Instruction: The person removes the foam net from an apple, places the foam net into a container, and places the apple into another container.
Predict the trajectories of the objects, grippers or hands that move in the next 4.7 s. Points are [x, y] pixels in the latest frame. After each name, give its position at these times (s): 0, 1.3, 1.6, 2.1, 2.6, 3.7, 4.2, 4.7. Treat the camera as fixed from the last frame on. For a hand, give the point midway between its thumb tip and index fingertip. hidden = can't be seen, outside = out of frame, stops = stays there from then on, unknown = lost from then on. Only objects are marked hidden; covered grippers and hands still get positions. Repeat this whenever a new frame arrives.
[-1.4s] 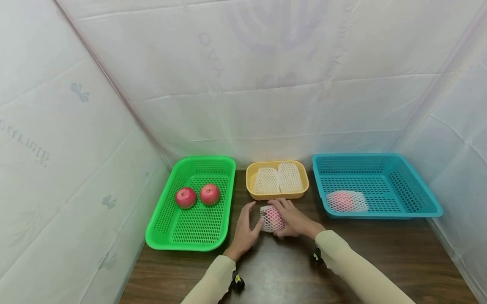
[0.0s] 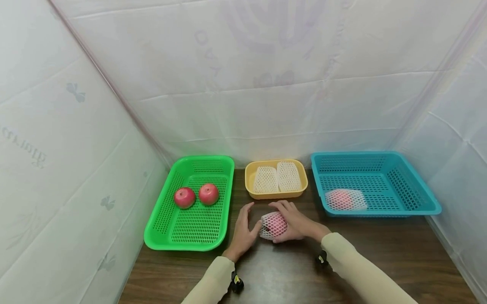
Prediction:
left hand: [252, 211] [257, 228] [260, 228] [264, 227] [267, 226] [269, 224] [269, 224] [265, 225]
right hand: [264, 222] [276, 216] [279, 217] [283, 218] [285, 219] [284, 223] stops

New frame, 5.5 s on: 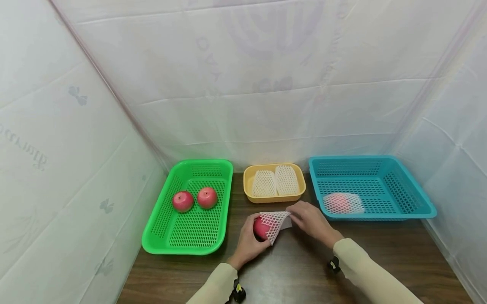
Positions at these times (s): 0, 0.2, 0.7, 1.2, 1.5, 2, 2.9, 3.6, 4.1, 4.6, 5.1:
white foam net: [275, 224] [274, 221] [274, 215] [274, 208] [273, 203] [272, 188] [263, 176] [258, 177] stops
right hand: [282, 215] [281, 211] [279, 205] [280, 197] [279, 192] [278, 190] [264, 186] [257, 188] [258, 189] [260, 190] [253, 194]

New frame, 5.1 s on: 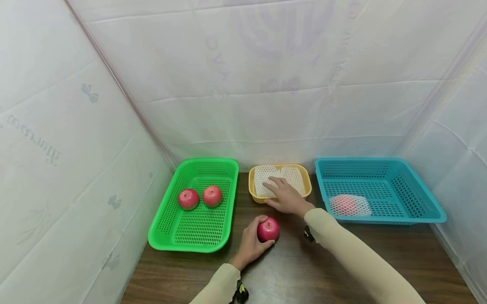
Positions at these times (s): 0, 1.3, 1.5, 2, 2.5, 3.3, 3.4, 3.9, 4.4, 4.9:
red apple: [268, 230] [268, 229] [269, 229] [271, 229] [270, 229] [261, 222] [260, 220] [254, 211] [244, 201] [231, 194]
left hand: [266, 231] [265, 231] [266, 231] [267, 230] [268, 229] [259, 224] [258, 222] [251, 212] [241, 202] [228, 194]
right hand: [258, 193] [255, 201] [255, 201] [256, 201] [257, 200] [260, 202] [260, 203] [258, 205] [253, 206] [246, 207]

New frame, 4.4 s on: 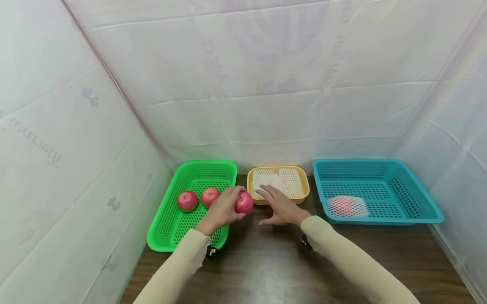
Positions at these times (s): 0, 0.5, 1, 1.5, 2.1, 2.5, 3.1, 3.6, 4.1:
red apple: [243, 203] [230, 196] [219, 195] [210, 195] [203, 194] [198, 195] [196, 196] [201, 201] [205, 206]
left hand: [240, 203] [226, 196] [215, 195] [205, 195] [198, 194] [194, 195] [192, 197] [196, 202] [201, 206]
right hand: [252, 208] [245, 208] [239, 208] [232, 209] [225, 210] [222, 211] stops

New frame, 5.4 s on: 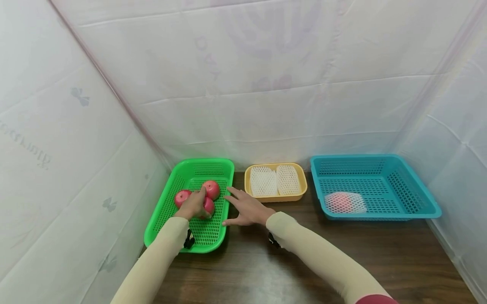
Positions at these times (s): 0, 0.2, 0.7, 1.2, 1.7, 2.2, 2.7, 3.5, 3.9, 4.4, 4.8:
left hand: [202, 204] [202, 206] [203, 206] [204, 202] [204, 199] [204, 195] [205, 190] [216, 187] [220, 186] [225, 185] [229, 183]

